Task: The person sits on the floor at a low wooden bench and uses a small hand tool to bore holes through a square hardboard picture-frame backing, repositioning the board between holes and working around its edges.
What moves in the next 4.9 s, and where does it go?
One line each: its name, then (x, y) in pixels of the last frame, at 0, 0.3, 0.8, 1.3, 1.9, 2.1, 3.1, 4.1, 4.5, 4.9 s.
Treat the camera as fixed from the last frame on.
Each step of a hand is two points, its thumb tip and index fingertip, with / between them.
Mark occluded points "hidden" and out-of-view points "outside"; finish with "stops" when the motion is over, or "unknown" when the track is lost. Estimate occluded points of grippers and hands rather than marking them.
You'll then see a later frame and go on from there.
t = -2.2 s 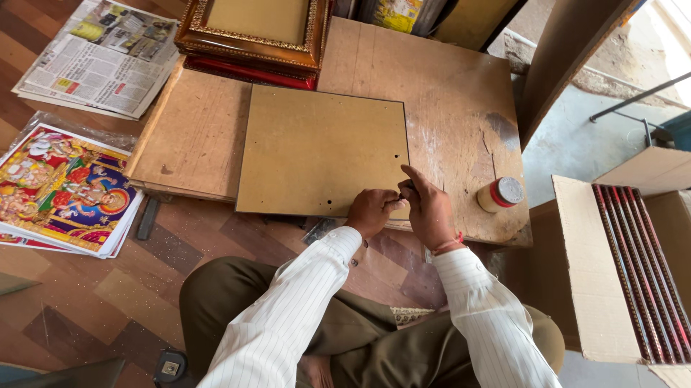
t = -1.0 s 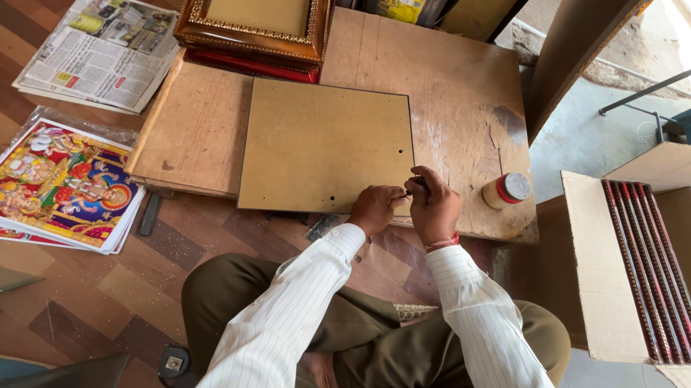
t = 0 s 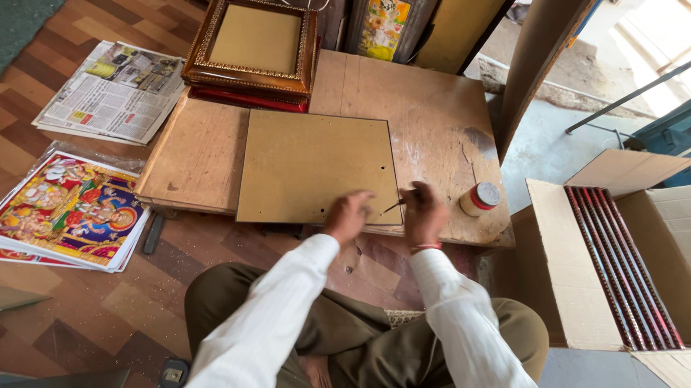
tan hardboard frame backing: (318, 168) (320, 168) (335, 167) stops
small black-handled boring tool: (404, 200) (421, 235) (350, 271) (344, 262) (337, 253) (339, 252) (364, 231) (352, 215) (350, 214) (378, 227)
left hand: (368, 205)/(370, 193) (262, 193)/(242, 179) (281, 203)/(272, 189) (332, 219)/(332, 217) (332, 216)/(331, 214) (333, 216)/(331, 214) (336, 217)/(341, 220) (323, 212)/(330, 211) (324, 213)/(331, 211) (341, 208)/(334, 209)
right hand: (402, 187)/(410, 180) (418, 232)/(416, 227) (329, 255)/(328, 247) (326, 257)/(328, 252) (330, 252)/(331, 247) (332, 252)/(331, 246) (346, 224)/(348, 212) (347, 213)/(343, 211) (349, 213)/(342, 211) (365, 221)/(368, 217)

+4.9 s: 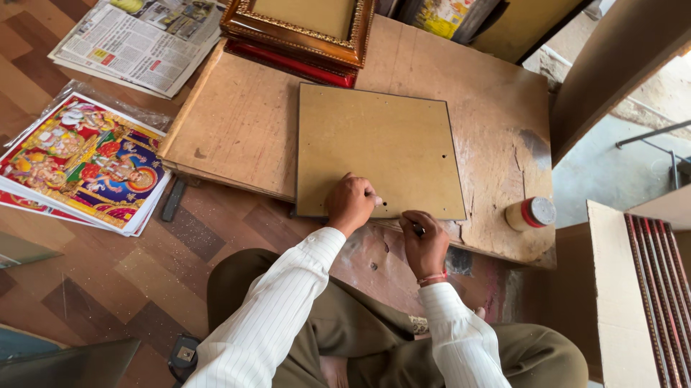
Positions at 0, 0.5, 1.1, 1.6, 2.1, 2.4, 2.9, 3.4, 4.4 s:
small black-handled boring tool: (417, 228) (424, 232) (417, 206) (397, 193) (395, 191) (394, 190) (393, 190) (424, 225) (409, 200)
left hand: (378, 201)/(371, 200) (375, 202)/(372, 202) (371, 201)/(369, 201) (374, 200)/(373, 202) (374, 199)/(373, 202) (372, 198)/(374, 201) (379, 198)/(385, 197) (371, 198)/(370, 200) (370, 203)/(369, 201)
right hand: (404, 219)/(407, 215) (433, 213)/(428, 202) (411, 200)/(424, 176) (393, 192)/(403, 164) (392, 190)/(401, 164) (387, 188)/(396, 164) (387, 188)/(396, 162) (425, 215)/(430, 198) (402, 192)/(417, 175)

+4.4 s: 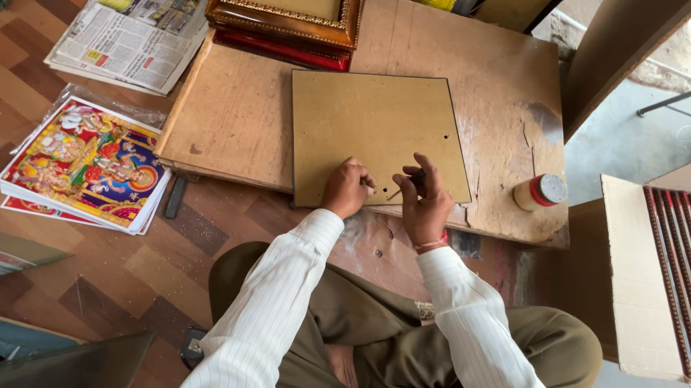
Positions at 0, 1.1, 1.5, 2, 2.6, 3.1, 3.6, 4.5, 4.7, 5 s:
small black-handled boring tool: (409, 184) (398, 181) (395, 184) (401, 172) (398, 178) (390, 179) (399, 182) (393, 179) (396, 173) (395, 174)
left hand: (371, 189)/(370, 187) (371, 186)/(372, 189) (371, 186)/(372, 188) (372, 185)/(372, 188) (371, 184)/(372, 189) (371, 184)/(372, 189) (370, 183)/(373, 188) (367, 183)/(372, 188) (376, 184)/(384, 181) (386, 183)/(387, 180)
right hand: (402, 176)/(417, 158) (399, 180)/(410, 163) (387, 182)/(399, 158) (394, 169)/(409, 151) (386, 173)/(399, 159) (392, 175)/(389, 152) (389, 175)/(406, 152) (383, 178)/(387, 168) (381, 172)/(395, 170) (390, 172)/(397, 149)

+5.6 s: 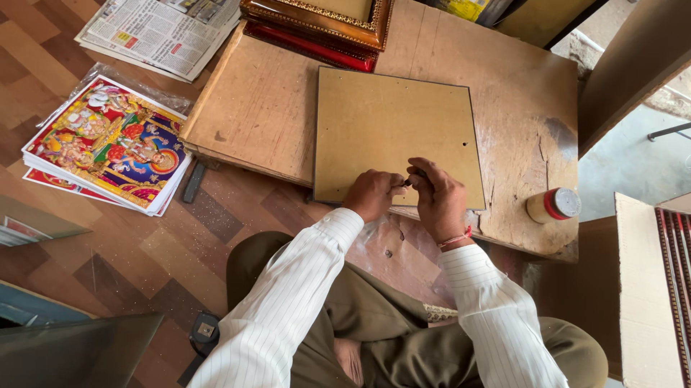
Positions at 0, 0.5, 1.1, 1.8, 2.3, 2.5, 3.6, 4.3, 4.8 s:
right hand: (415, 174)/(413, 160) (409, 169)/(423, 170) (410, 173)/(419, 171) (408, 168)/(418, 165) (407, 171)/(419, 170) (410, 173)/(415, 157) (408, 174)/(415, 164) stops

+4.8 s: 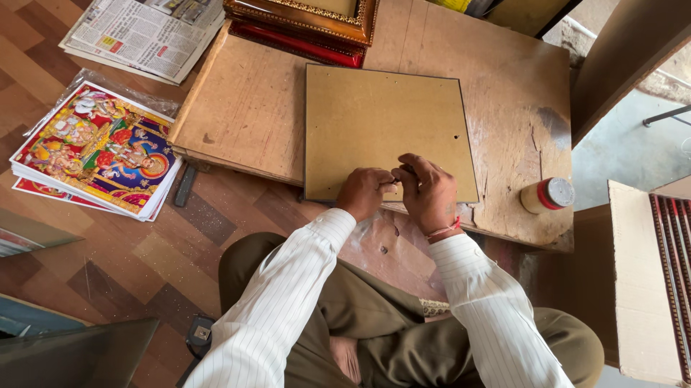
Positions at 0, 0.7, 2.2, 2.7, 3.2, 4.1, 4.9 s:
tan hardboard frame backing: (388, 135) (388, 135) (407, 142) (433, 146) (405, 126) (410, 130) (412, 125)
small black-handled boring tool: (404, 172) (399, 172) (431, 207) (481, 195) (411, 244) (378, 218) (428, 219)
left hand: (396, 186)/(393, 181) (395, 185)/(397, 179) (378, 167)/(380, 159) (384, 171)/(379, 164) (360, 192)/(351, 187) (376, 188)/(371, 191) (385, 193)/(381, 191)
right hand: (400, 168)/(403, 158) (398, 171)/(396, 165) (422, 194)/(425, 195) (470, 179)/(468, 172) (408, 245)/(405, 242) (374, 220)/(371, 214) (409, 214)/(408, 209)

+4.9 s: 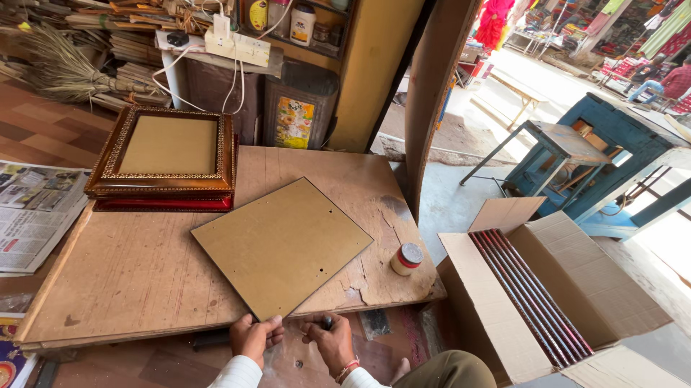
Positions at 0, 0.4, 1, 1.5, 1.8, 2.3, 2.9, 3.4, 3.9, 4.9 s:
small black-handled boring tool: (325, 322) (327, 309) (294, 301) (330, 324) (332, 359) (317, 294) (300, 290) (294, 279) stops
left hand: (279, 314)/(275, 313) (274, 299)/(270, 302) (272, 311)/(275, 314) (273, 301)/(272, 301) (279, 305)/(275, 306) (278, 309)/(274, 309) (282, 307)/(282, 302) (289, 302)/(288, 295) (287, 304)/(286, 298) (292, 301)/(289, 298)
right hand: (306, 325)/(305, 321) (308, 310)/(306, 310) (291, 306)/(286, 305) (310, 324)/(309, 323) (326, 329)/(322, 326) (314, 288)/(318, 269) (297, 292)/(299, 262) (296, 282)/(290, 255) (292, 286)/(288, 259) (287, 287)/(298, 276)

